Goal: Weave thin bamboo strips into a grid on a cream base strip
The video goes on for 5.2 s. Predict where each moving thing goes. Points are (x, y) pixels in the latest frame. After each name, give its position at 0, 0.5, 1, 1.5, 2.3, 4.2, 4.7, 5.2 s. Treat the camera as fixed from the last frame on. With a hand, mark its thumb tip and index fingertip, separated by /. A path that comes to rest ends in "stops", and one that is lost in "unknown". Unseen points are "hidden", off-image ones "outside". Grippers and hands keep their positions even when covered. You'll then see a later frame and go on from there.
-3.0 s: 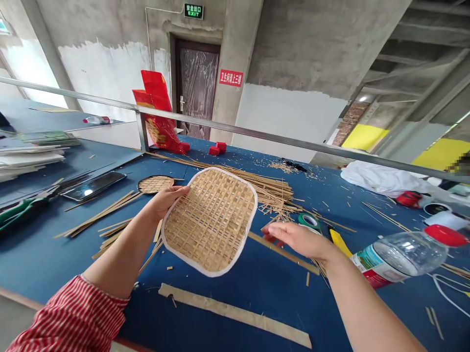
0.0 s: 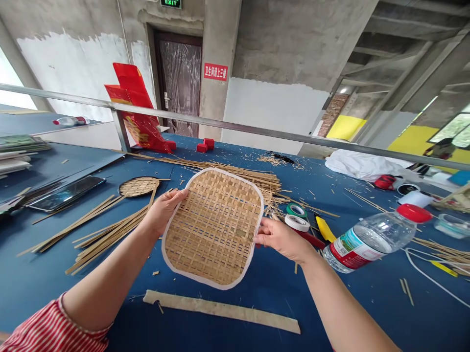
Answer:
woven bamboo fan with white rim and handle: (214, 228) (213, 232) (218, 244) (219, 251) (219, 252) (212, 272) stops
left hand: (190, 193)/(191, 199) (191, 194)/(194, 198) (196, 203)/(196, 215) (221, 243)/(214, 219) (217, 239)/(213, 220) outside/(198, 317) outside/(219, 332) (158, 300)/(163, 302)
right hand: (251, 239)/(246, 229) (249, 243)/(242, 226) (255, 242)/(252, 230) (228, 226)/(233, 209) (225, 249)/(235, 226) outside outside unknown

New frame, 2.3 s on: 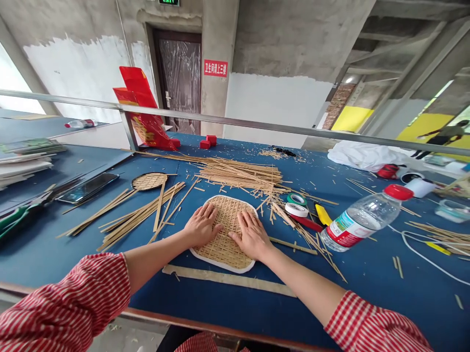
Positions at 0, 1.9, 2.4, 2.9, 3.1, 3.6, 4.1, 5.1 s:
woven bamboo fan with white rim and handle: (225, 234) (219, 244) stops
left hand: (223, 224)/(218, 209) (203, 331)/(209, 283) (226, 338)/(227, 292) (174, 271)/(179, 273) (175, 270)/(179, 272) (213, 301)/(218, 280) (230, 318)/(232, 285) (226, 289)/(230, 269)
right hand: (230, 233)/(239, 213) outside (279, 348)/(277, 349) unknown

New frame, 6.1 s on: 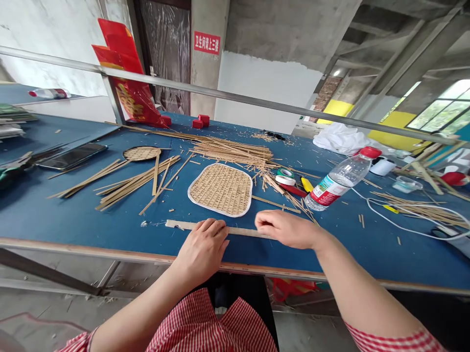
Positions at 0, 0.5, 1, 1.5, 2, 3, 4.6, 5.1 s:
red-handled knife: (292, 190) (292, 190) (292, 190) (283, 187) (289, 200) (311, 249) hidden hidden
left hand: (227, 239)/(231, 233) (227, 239)/(232, 233) (231, 237)/(233, 224) (224, 220)/(224, 211) (221, 218)/(222, 213) (165, 210)/(166, 204) (167, 213)/(168, 207) (168, 213)/(168, 208)
right hand: (261, 226)/(267, 235) (285, 232)/(279, 236) (290, 209)/(285, 209) (290, 192)/(291, 184) unknown

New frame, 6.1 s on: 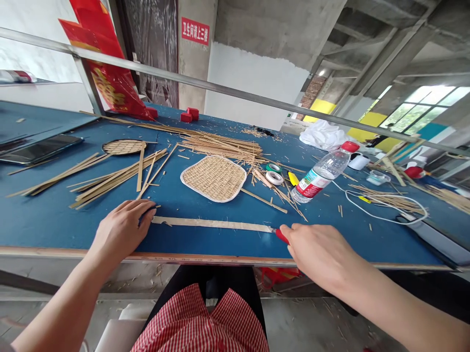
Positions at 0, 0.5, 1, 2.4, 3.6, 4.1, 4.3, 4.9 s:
red-handled knife: (282, 235) (269, 235) (258, 233) (270, 232) (257, 225) (276, 232) (244, 231) (249, 233)
right hand: (299, 244)/(290, 243) (284, 241)/(282, 249) (270, 239)/(267, 246) (261, 228)/(260, 226) (255, 222)/(251, 216) (271, 227)/(267, 222) (247, 230)/(244, 223) (252, 231)/(249, 223)

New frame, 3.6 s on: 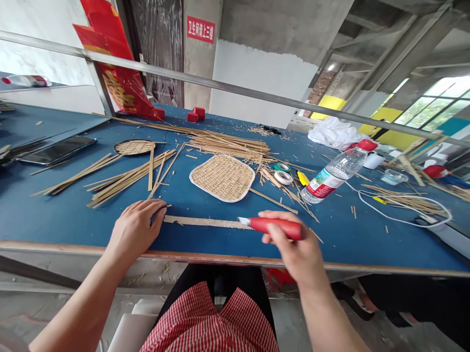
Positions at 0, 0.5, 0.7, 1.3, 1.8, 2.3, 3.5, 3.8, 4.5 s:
red-handled knife: (272, 227) (290, 234) (257, 233) (262, 234) (299, 239) (316, 241) (248, 230) (213, 228) (219, 229)
right hand: (270, 224)/(264, 217) (285, 229)/(280, 223) (261, 231)/(256, 224) (266, 233)/(262, 224) (296, 237)/(292, 229) (311, 237)/(306, 228) (241, 228)/(239, 220) (209, 232)/(208, 219) (216, 229)/(215, 220)

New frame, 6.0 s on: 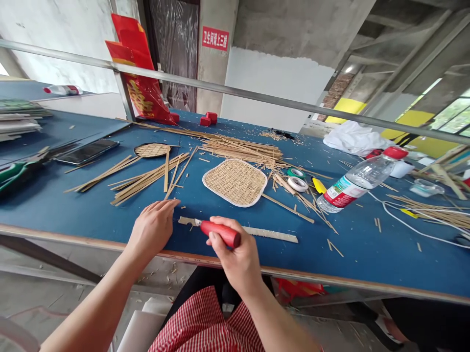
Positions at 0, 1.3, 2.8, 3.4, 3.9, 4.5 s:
red-handled knife: (218, 232) (269, 246) (345, 250) (316, 243) (322, 235) (330, 227)
left hand: (172, 209)/(181, 202) (166, 212)/(179, 201) (263, 263)/(259, 230) (258, 268)/(249, 228) (222, 240)/(224, 225) (217, 227)/(215, 225)
right hand: (217, 233)/(216, 222) (266, 243)/(262, 232) (339, 248)/(338, 233) (307, 248)/(301, 230) (325, 254)/(313, 239) (273, 233)/(272, 235)

